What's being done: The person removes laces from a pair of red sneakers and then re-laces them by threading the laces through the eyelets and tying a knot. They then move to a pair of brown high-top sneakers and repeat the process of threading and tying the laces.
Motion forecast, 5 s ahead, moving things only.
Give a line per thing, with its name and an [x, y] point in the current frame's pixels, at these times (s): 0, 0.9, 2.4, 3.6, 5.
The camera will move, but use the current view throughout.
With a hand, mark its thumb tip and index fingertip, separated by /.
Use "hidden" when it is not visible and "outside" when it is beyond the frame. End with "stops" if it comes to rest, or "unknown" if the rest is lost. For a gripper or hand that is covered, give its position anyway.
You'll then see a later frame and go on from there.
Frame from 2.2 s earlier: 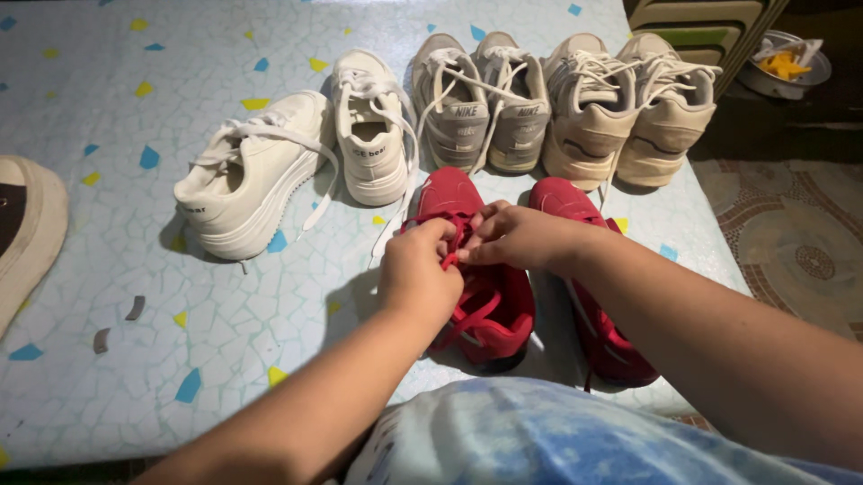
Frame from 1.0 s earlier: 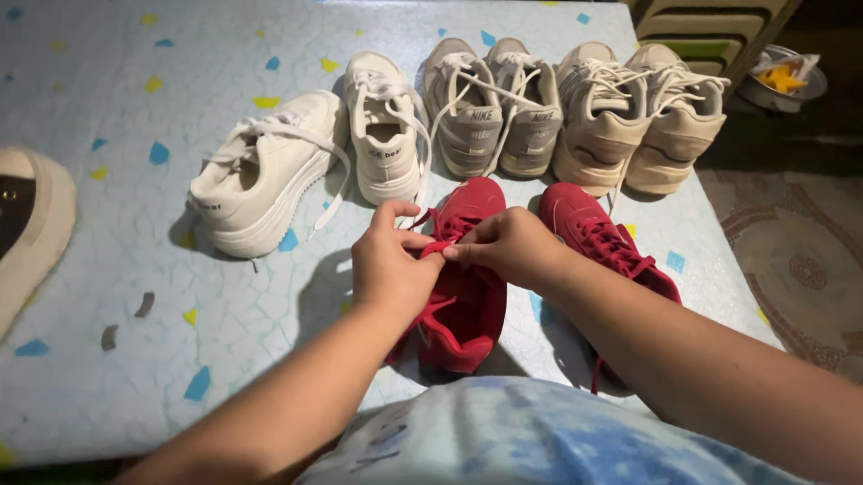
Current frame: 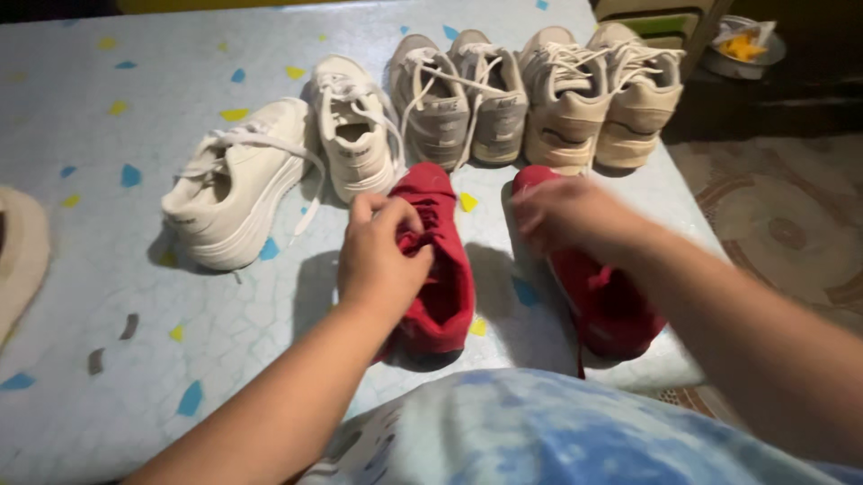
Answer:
red sneaker: [431, 267] [422, 278] [429, 272] [426, 247] [435, 250]
left hand: [426, 249]/[412, 230] [439, 209]/[435, 192] [447, 270]/[443, 258] [381, 145]/[371, 164] [423, 227]/[417, 232]
right hand: [542, 212]/[533, 211] [459, 139]/[441, 151] [468, 268]/[464, 252] [472, 142]/[478, 156] [459, 253]/[455, 246]

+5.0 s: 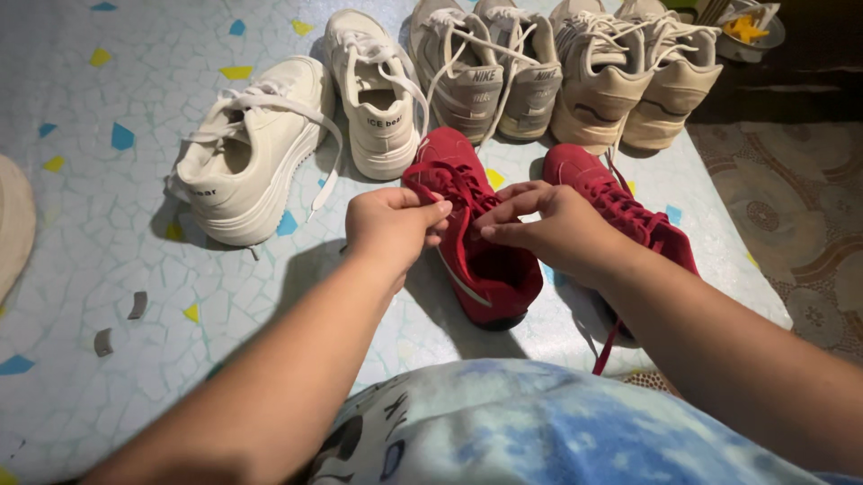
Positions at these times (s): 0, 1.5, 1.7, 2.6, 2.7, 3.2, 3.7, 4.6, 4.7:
red sneaker: [472, 232] [474, 220] [444, 249] [230, 209] stops
red sneaker: [623, 229] [638, 224] [535, 241] [446, 187] stops
brown high-top sneaker: hidden hidden hidden [322, 126] [359, 156] hidden hidden [527, 255] [527, 255]
brown high-top sneaker: [12, 226] [12, 226] [12, 226] [12, 226] [446, 200] [543, 212] [685, 243] [597, 244] [597, 244]
white shoelace: hidden hidden hidden hidden [439, 170] [555, 135] [753, 75] [861, 133] outside
white shoelace: hidden hidden hidden hidden [428, 187] hidden hidden [720, 274] [628, 238]
left hand: [449, 206]/[442, 211] [464, 235]/[424, 198] [417, 248]/[389, 230] [397, 185]/[379, 170] [397, 181]/[361, 182] unknown
right hand: [490, 234]/[484, 227] [676, 235]/[667, 196] [591, 281]/[555, 233] [438, 224]/[419, 187] [435, 235]/[426, 204] [583, 104]/[569, 83] [731, 197]/[743, 171] outside outside

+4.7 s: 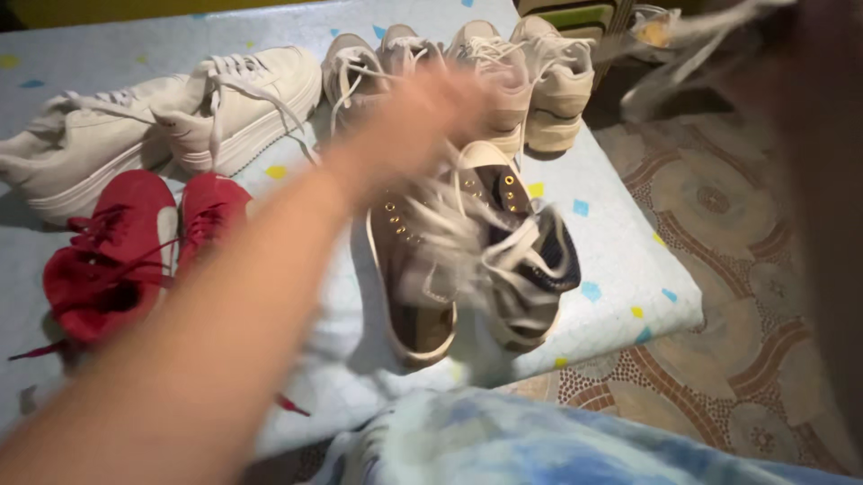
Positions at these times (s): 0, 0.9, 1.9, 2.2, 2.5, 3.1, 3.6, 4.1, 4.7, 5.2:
brown high-top sneaker: [510, 249] [510, 249] [510, 249] [510, 249] [534, 253] [528, 255] [536, 246] [546, 251] [525, 247] [525, 247]
white shoelace: [681, 57] [498, 172] [569, 140] [558, 138] [540, 162] [533, 174] [685, 73] [679, 121] [635, 161] [616, 224]
white shoelace: [452, 249] [386, 199] stops
left hand: [504, 97]/[509, 116] [394, 97]/[343, 81] [571, 103]/[553, 121] [536, 170]/[522, 166] [532, 191]/[536, 179] [532, 184]/[521, 162] [553, 183]/[570, 149] [681, 80]/[662, 105] [514, 179]/[482, 169] [581, 134]/[544, 156]
right hand: outside/[718, 27] [667, 112]/[665, 139] [607, 137]/[589, 155] [577, 138]/[564, 143] [547, 167]/[543, 158] [537, 172]/[546, 169] outside/[758, 51] [612, 139]/[585, 138] [680, 90]/[662, 115] [635, 161]/[619, 127]

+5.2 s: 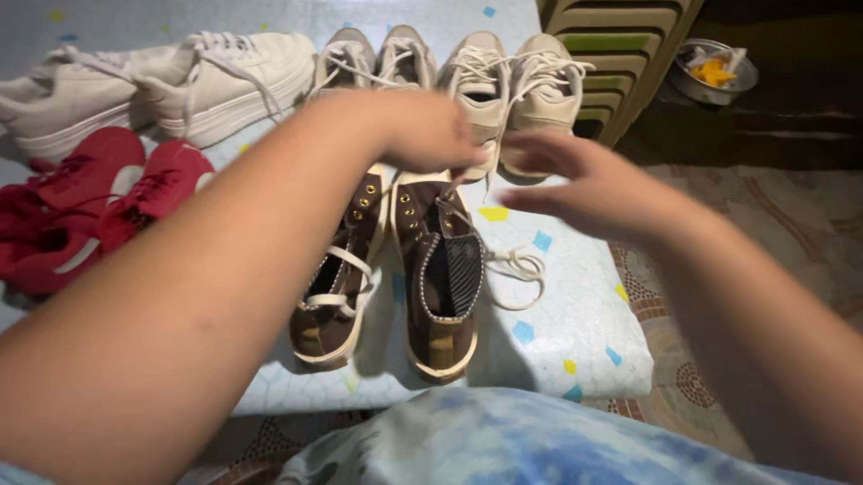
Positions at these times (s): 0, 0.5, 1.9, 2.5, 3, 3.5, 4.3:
white shoelace: [506, 256] [450, 187] [409, 61] [434, 36] [453, 135] [452, 136] [450, 145]
left hand: [473, 159]/[445, 176] [435, 77]/[411, 92] unknown
right hand: [515, 195]/[522, 157] [495, 106]/[476, 125] [440, 113]/[430, 95] outside [425, 221]/[423, 203] [416, 221]/[409, 202] [412, 223]/[411, 207]

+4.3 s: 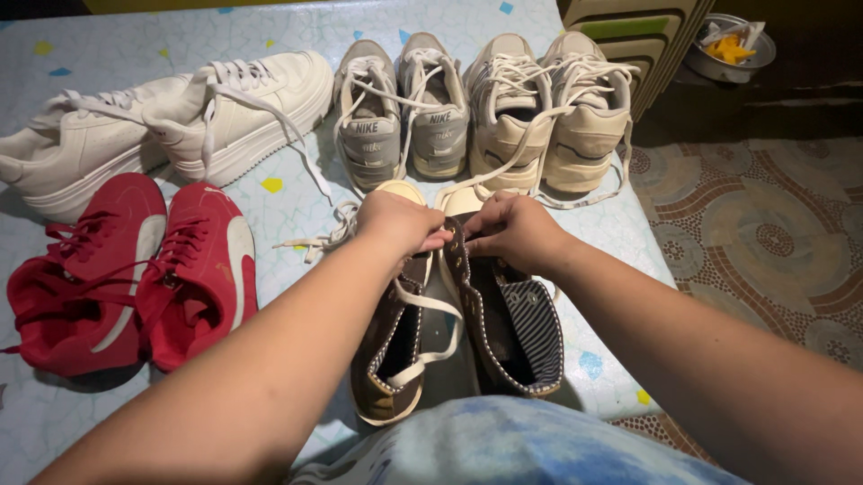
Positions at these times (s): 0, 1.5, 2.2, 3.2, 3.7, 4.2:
brown high-top sneaker: [499, 294] [517, 298] [519, 290] stops
white shoelace: [506, 168] [535, 169] [543, 195] [488, 214] [493, 169] [539, 220]
left hand: [442, 218]/[438, 222] [568, 206]/[531, 240] [514, 214]/[491, 235] [446, 162]/[378, 107] [445, 153]/[427, 190] [456, 181]/[415, 176]
right hand: [470, 254]/[466, 237] [547, 200]/[533, 172] [579, 177]/[567, 169] [530, 214]/[540, 217] [602, 156]/[612, 174] [670, 138]/[653, 153]

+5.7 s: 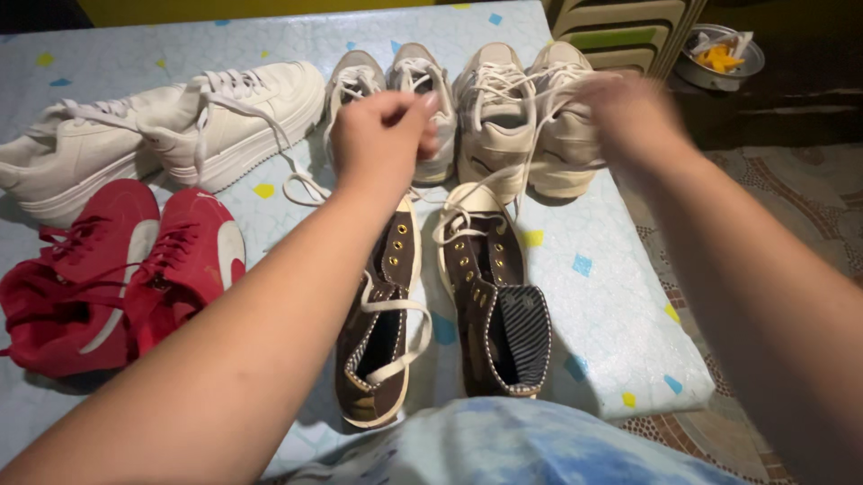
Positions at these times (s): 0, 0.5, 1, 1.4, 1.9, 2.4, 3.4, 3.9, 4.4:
white shoelace: [479, 189] [483, 217] [527, 216] [559, 189] [523, 174] [633, 153] [504, 229] [474, 214] [464, 218]
left hand: [450, 121]/[451, 123] [482, 247]/[463, 180] [465, 243]/[460, 195] [456, 239]/[466, 200] [564, 93]/[554, 135] [600, 161]/[593, 161] [477, 193]/[476, 186] [462, 214]/[463, 220] [451, 225]/[452, 224]
right hand: [591, 121]/[577, 123] [498, 234]/[513, 222] [531, 134]/[547, 178] [598, 57]/[626, 140] [595, 90]/[555, 151] [631, 113]/[631, 132] [502, 180]/[481, 162] [494, 256]/[489, 250] [471, 253]/[471, 247]

